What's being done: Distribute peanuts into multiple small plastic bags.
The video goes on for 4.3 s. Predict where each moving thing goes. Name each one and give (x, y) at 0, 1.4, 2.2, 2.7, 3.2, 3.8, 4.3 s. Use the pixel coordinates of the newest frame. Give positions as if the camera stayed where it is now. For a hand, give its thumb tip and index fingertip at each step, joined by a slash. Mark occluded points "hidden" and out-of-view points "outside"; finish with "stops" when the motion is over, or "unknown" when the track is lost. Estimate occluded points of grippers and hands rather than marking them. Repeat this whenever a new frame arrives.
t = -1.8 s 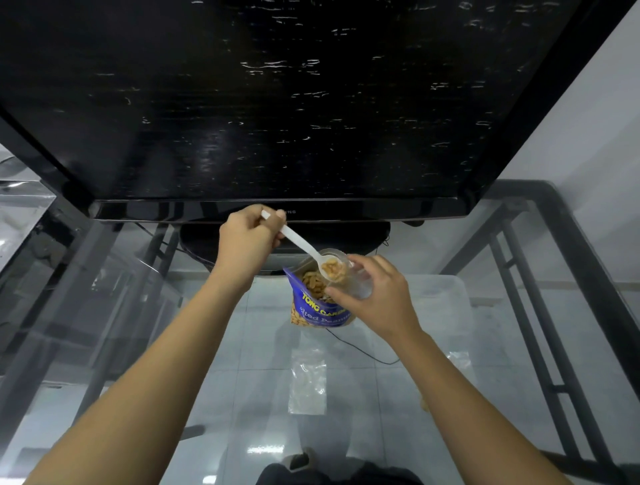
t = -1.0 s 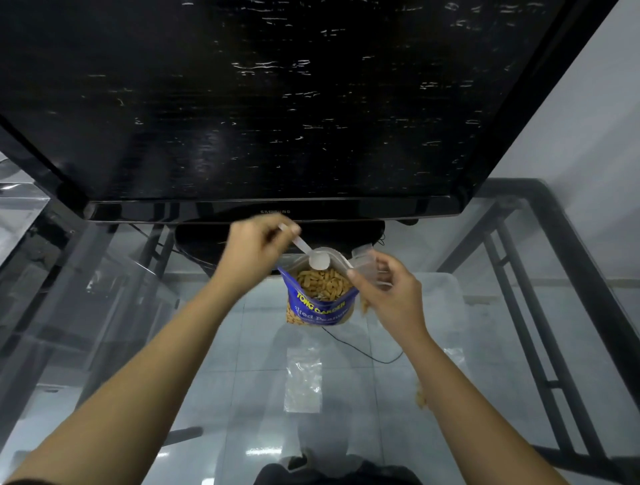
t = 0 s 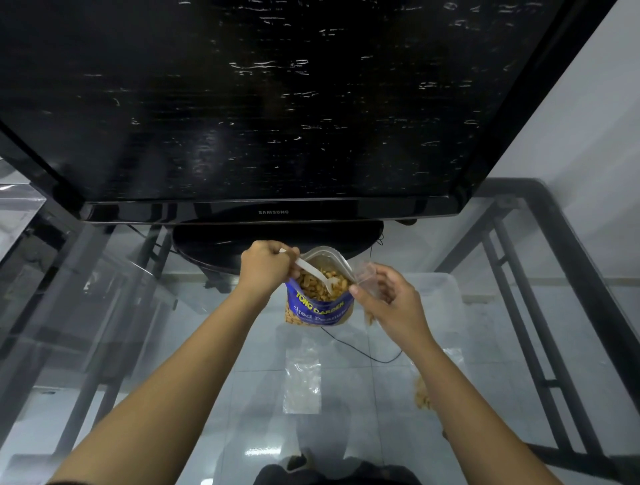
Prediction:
white plastic spoon: (312, 270) (308, 226) (297, 272) (305, 274) stops
small clear zip bag: (371, 289) (343, 267) (375, 294) (399, 352) (409, 387) stops
left hand: (294, 248)/(299, 258) (299, 194)/(300, 204) (284, 252)/(284, 254) (383, 362)/(384, 354) (395, 393)/(393, 394) (306, 364)/(300, 356) (294, 369)/(290, 358)
right hand: (353, 289)/(364, 266) (319, 271)/(334, 242) (385, 270)/(375, 269) (401, 320)/(394, 322) (416, 356)/(416, 357) (357, 366)/(353, 354) (314, 367)/(314, 362)

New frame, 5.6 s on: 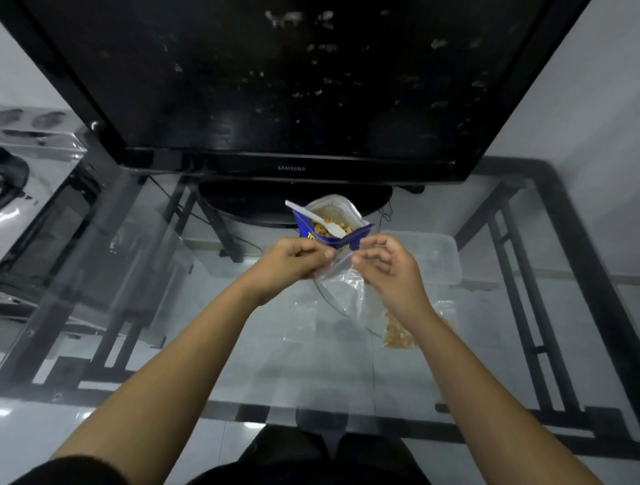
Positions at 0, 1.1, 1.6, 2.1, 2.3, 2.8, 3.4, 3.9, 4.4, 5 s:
white plastic spoon: (317, 219) hidden hidden (318, 221) (317, 223) (315, 212) (305, 211) (313, 217) (319, 222) (297, 209)
small clear zip bag: (343, 282) (351, 236) (353, 234) (373, 217) (376, 215) (371, 224) (368, 225) (363, 225) (370, 224) (367, 220)
left hand: (332, 256)/(337, 259) (313, 225)/(319, 226) (327, 224)/(333, 226) (300, 188)/(284, 174) (300, 200)/(290, 201) (326, 193)/(321, 196) (296, 180)/(295, 192) (299, 193)/(302, 200) (299, 195)/(304, 204) (270, 183)/(277, 192)
right hand: (353, 257)/(361, 243) (374, 242)/(393, 195) (334, 257)/(355, 193) (350, 229)/(367, 201) (358, 223)/(376, 204) (352, 230)/(363, 215) (350, 235)/(362, 216) (348, 237)/(358, 217) (355, 235)/(364, 217) (347, 231)/(363, 209)

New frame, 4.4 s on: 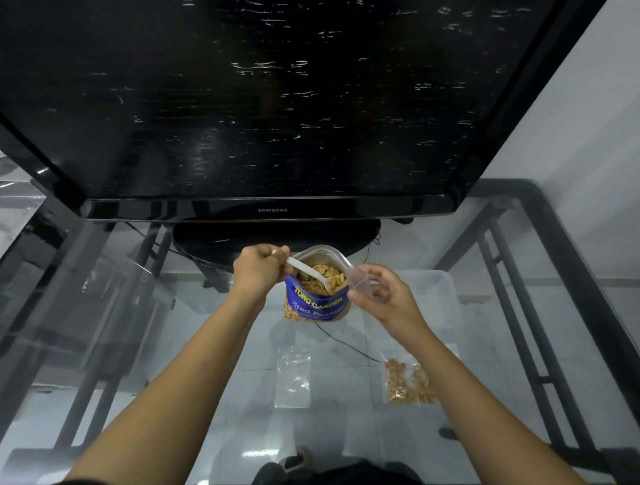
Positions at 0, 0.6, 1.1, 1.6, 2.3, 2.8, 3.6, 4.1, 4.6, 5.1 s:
white plastic spoon: (307, 269) (282, 257) (304, 231) (298, 232) (308, 264) (282, 244) (286, 214) (291, 270) stops
small clear zip bag: (364, 283) (361, 276) (344, 265) (363, 261) (368, 284) (356, 276) (359, 288) (378, 326) (372, 375) (369, 383)
left hand: (282, 245)/(289, 254) (249, 233)/(258, 244) (284, 192)/(292, 206) (285, 206)/(291, 215) (279, 237)/(286, 250) (245, 214)/(254, 224) (271, 188)/(279, 204) (294, 280)/(288, 277) (357, 383)/(359, 385) (339, 373)/(331, 363)
right hand: (348, 293)/(357, 269) (338, 286)/(354, 257) (319, 274)/(337, 250) (346, 260)/(366, 246) (348, 281)/(362, 262) (333, 281)/(348, 259) (362, 275)/(361, 268) (389, 306)/(386, 306) (390, 352)/(386, 352) (377, 353)/(380, 332)

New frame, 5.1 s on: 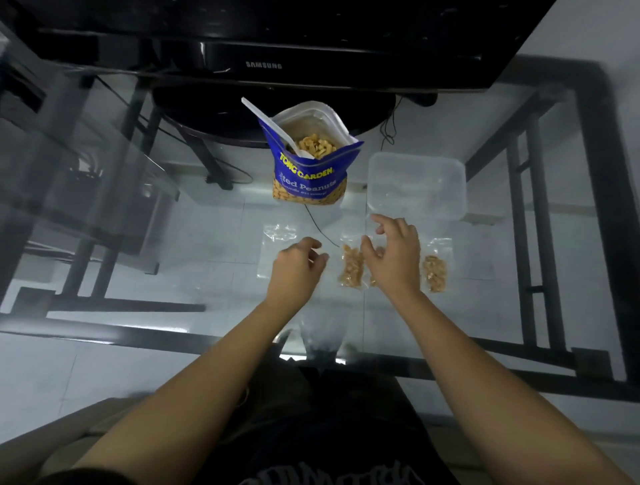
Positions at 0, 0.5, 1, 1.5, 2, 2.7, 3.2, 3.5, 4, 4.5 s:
white plastic spoon: (278, 130) (278, 130) (278, 130) (278, 130) hidden hidden (288, 134) (303, 134) (312, 129) (303, 128)
small clear zip bag: (276, 248) (279, 257) (296, 192) (344, 156) (349, 129) (347, 127) (365, 134) (363, 140) (360, 140) (358, 141)
left hand: (323, 251)/(317, 242) (272, 237)/(274, 222) (280, 183)/(280, 177) (304, 147)/(312, 134) (309, 114)/(314, 114) (317, 123)/(324, 120) (279, 107)/(268, 107) (285, 106)/(286, 114) (304, 106)/(306, 112) (266, 99)/(272, 108)
right hand: (366, 237)/(373, 217) (296, 236)/(298, 226) (308, 193)/(326, 178) (369, 146)/(399, 109) (382, 142)/(407, 82) (321, 149)/(340, 107) (337, 154)/(361, 121) (339, 150)/(359, 127) (338, 156)/(359, 130) (339, 158)/(358, 131)

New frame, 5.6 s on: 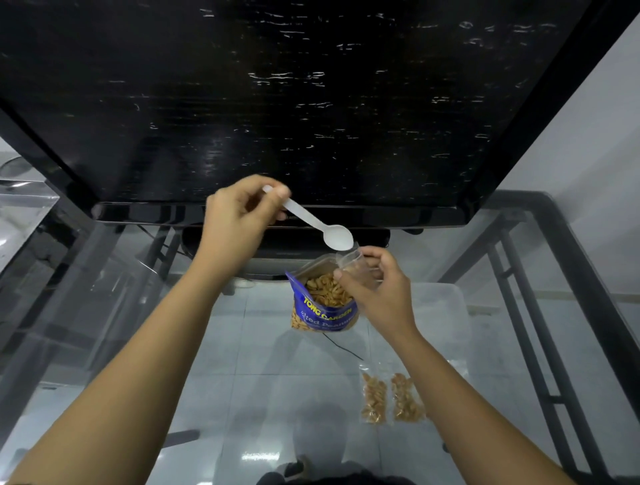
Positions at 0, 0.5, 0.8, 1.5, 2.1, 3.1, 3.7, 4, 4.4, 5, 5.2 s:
white plastic spoon: (310, 219) (308, 274) (323, 277) (321, 276) (323, 280) (314, 238) (310, 215) (292, 325) (280, 380) (299, 387) (299, 390)
small clear zip bag: (358, 270) (368, 291) (370, 295) (370, 297) (382, 298) (352, 277) (354, 286) (357, 374) (341, 395) stops
left hand: (280, 185)/(287, 192) (297, 250)/(298, 254) (321, 256)/(322, 260) (301, 256)/(308, 263) (296, 259)/(302, 266) (294, 205)/(298, 212) (279, 180)/(284, 187) (242, 303)/(250, 307) (268, 389)/(268, 382) (298, 431)/(295, 416) (300, 426)/(291, 405)
right hand: (336, 274)/(357, 252) (348, 295)/(365, 273) (351, 301)/(365, 276) (351, 306)/(363, 280) (368, 298)/(376, 276) (331, 282)/(351, 257) (364, 272)/(362, 270) (366, 354)/(366, 355) (353, 371)/(355, 368) (343, 399)/(339, 381) (345, 389)/(340, 375)

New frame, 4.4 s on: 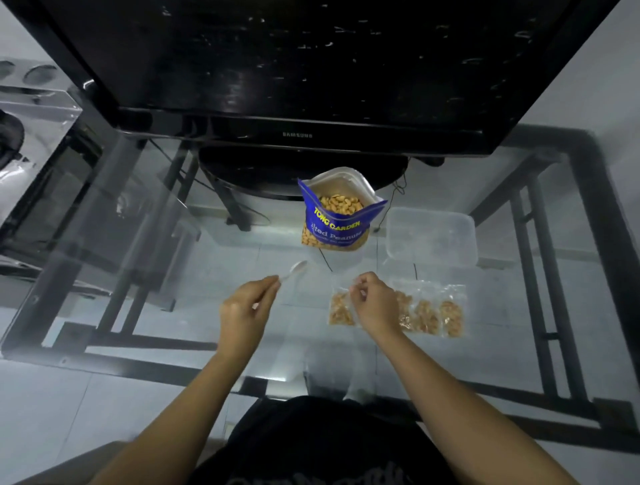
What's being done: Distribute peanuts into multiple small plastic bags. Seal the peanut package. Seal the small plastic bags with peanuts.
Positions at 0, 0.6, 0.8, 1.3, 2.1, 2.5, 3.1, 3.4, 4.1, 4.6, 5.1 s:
white plastic spoon: (286, 277) (304, 292) stops
blue Tong Garden peanut pouch: (339, 212) (339, 212) (339, 212) (339, 212) (333, 223) stops
left hand: (275, 283)/(275, 279) (300, 327)/(299, 318) (302, 321)/(296, 307) (315, 193)/(323, 163) (298, 195)/(298, 193) (351, 199)/(353, 182) (360, 201)/(361, 193) (356, 203)/(356, 195) (299, 197)/(291, 195) (296, 195)/(299, 185) (329, 255)/(330, 246)
right hand: (356, 283)/(358, 282) (344, 307)/(342, 293) (347, 296)/(343, 286) (370, 215)/(376, 186) (372, 204)/(371, 206) (371, 203)/(368, 204) (373, 205)/(370, 208) (374, 206)/(373, 210) (373, 202)/(377, 203) (366, 204)/(369, 198) (373, 248)/(372, 244)

